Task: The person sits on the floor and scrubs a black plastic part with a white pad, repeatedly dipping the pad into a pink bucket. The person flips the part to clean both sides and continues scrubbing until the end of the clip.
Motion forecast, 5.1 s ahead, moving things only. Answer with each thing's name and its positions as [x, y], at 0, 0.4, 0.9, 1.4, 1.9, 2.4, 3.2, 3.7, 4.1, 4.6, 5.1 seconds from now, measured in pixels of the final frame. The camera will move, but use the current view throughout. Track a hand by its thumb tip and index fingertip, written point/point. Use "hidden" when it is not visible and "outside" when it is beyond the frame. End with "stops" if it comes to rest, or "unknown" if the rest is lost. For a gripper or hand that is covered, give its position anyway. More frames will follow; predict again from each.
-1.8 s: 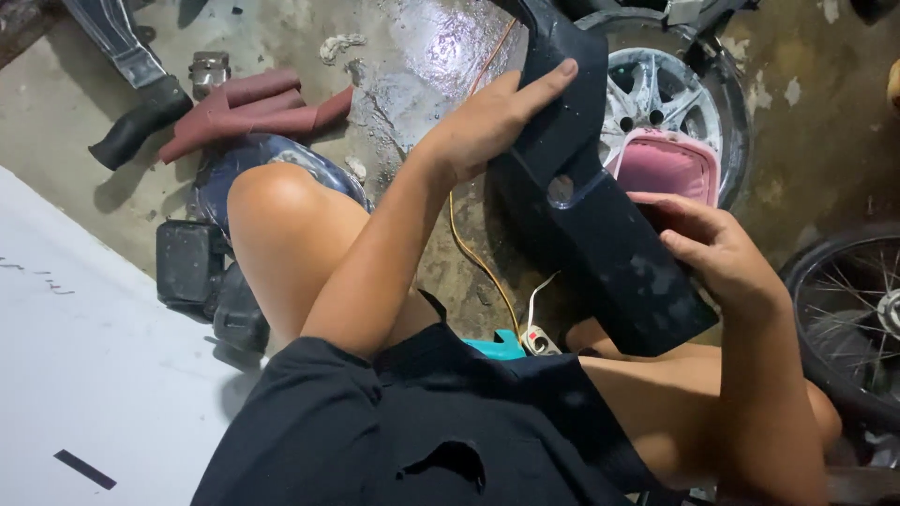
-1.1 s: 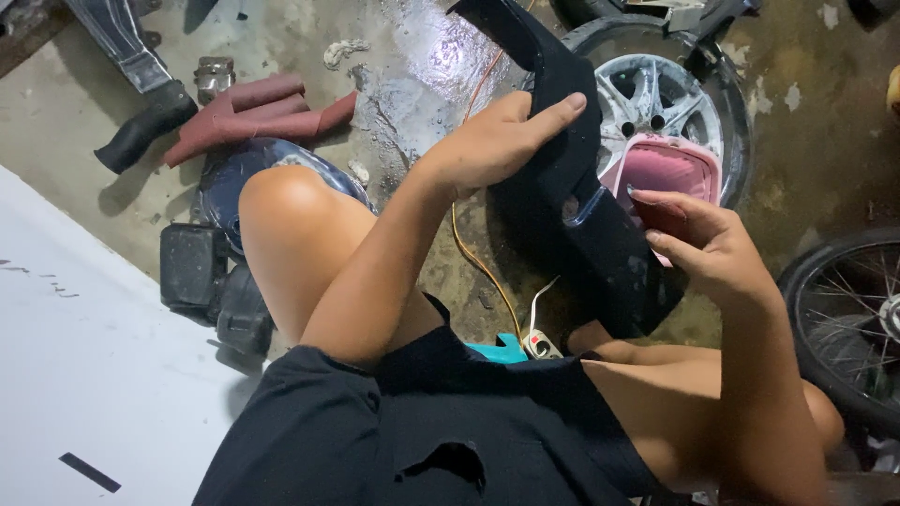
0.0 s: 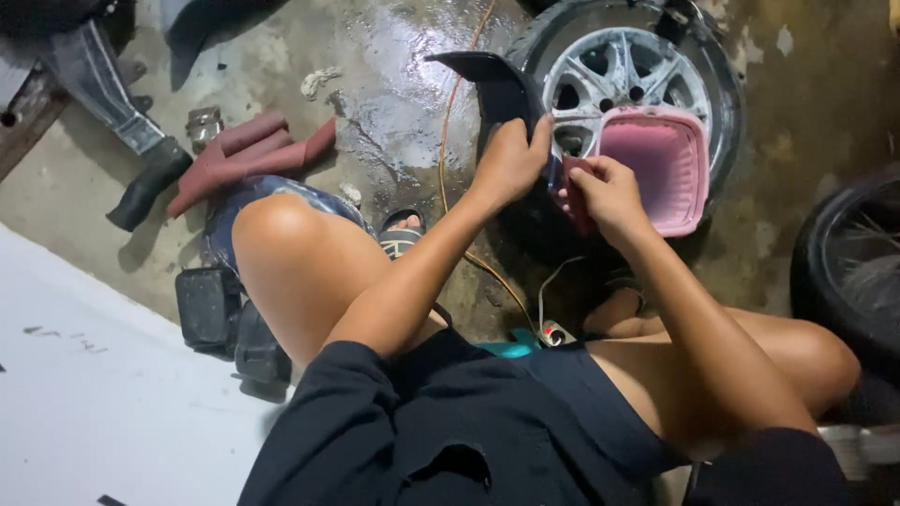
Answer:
long black plastic cover: [523, 115] [533, 117] [555, 122] [553, 118] [568, 121] [563, 114] stops
folded red sandpaper: [577, 194] [576, 205] [580, 222] [578, 219] [588, 219] [586, 216] [577, 226] [587, 216] [580, 216] [582, 227] [577, 223]
left hand: [548, 116]/[531, 152] [571, 126]/[549, 158] [619, 143]/[583, 188] [611, 140]/[591, 190] [618, 150]/[587, 170] [603, 143]/[577, 163] [600, 134]/[577, 150] [614, 124]/[587, 144] [601, 131]/[586, 151] [595, 136]/[575, 154] [598, 138]/[580, 158]
right hand: [568, 172]/[567, 169] [568, 173]/[572, 170] [585, 176]/[584, 180] [583, 167]/[582, 170] [598, 158]/[593, 168] [590, 161]/[586, 165] [581, 179]/[578, 177] [585, 168]/[586, 163] [585, 164]/[581, 161] [582, 183]/[578, 180] [584, 174]/[581, 171]

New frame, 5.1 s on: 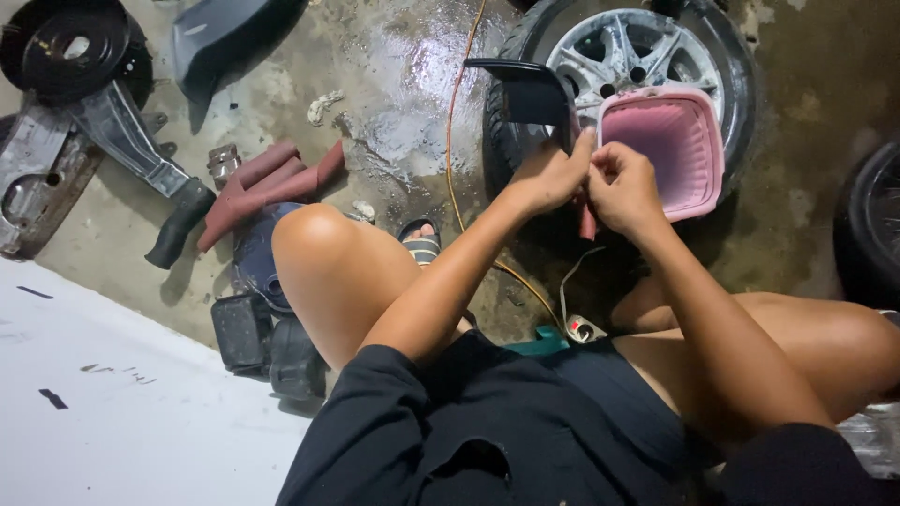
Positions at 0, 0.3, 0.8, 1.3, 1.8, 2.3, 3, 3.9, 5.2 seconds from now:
long black plastic cover: [548, 110] [546, 107] [552, 107] [549, 106] [556, 105] [556, 109] [546, 104] [560, 108] [577, 114]
left hand: [592, 131]/[580, 152] [594, 127]/[575, 147] [597, 126]/[580, 146] [592, 121]/[576, 142] [603, 122]/[583, 147] [592, 123]/[576, 145] [590, 124]/[571, 146] [605, 127]/[581, 153] [616, 140]/[590, 161]
right hand: [588, 166]/[584, 163] [587, 165]/[586, 164] [591, 168]/[588, 167] [584, 175]/[583, 174] [588, 169]/[587, 168] [588, 162]/[587, 159] [585, 171]/[585, 167] [593, 169]/[593, 165] [586, 195]/[590, 215]

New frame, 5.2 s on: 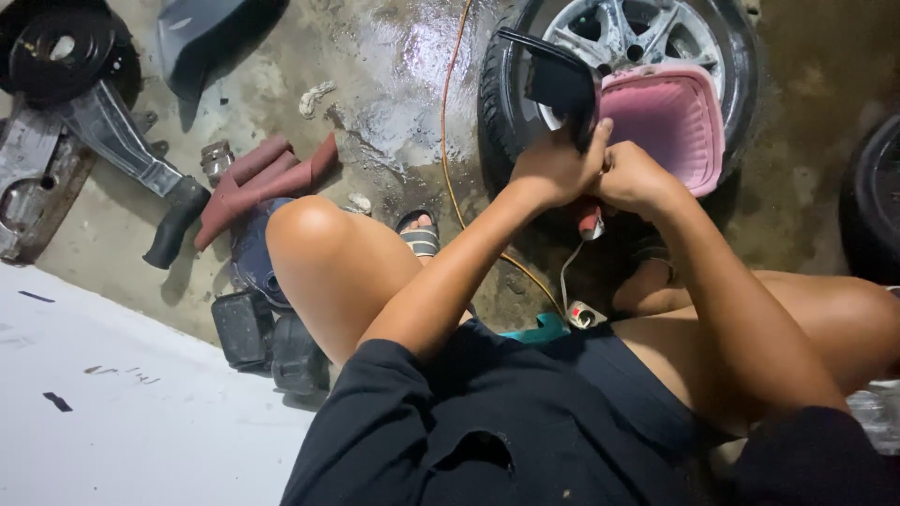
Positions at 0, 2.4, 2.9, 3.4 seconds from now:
long black plastic cover: [568, 96] [653, 75] [643, 53] [576, 87]
folded red sandpaper: [589, 215] [810, 224] [723, 64] [635, 143]
left hand: [608, 121]/[584, 145] [470, 52]/[536, 42] [502, 97]/[569, 121] [569, 98]/outside
right hand: [582, 180]/[586, 200] outside outside [601, 77]/[613, 88]

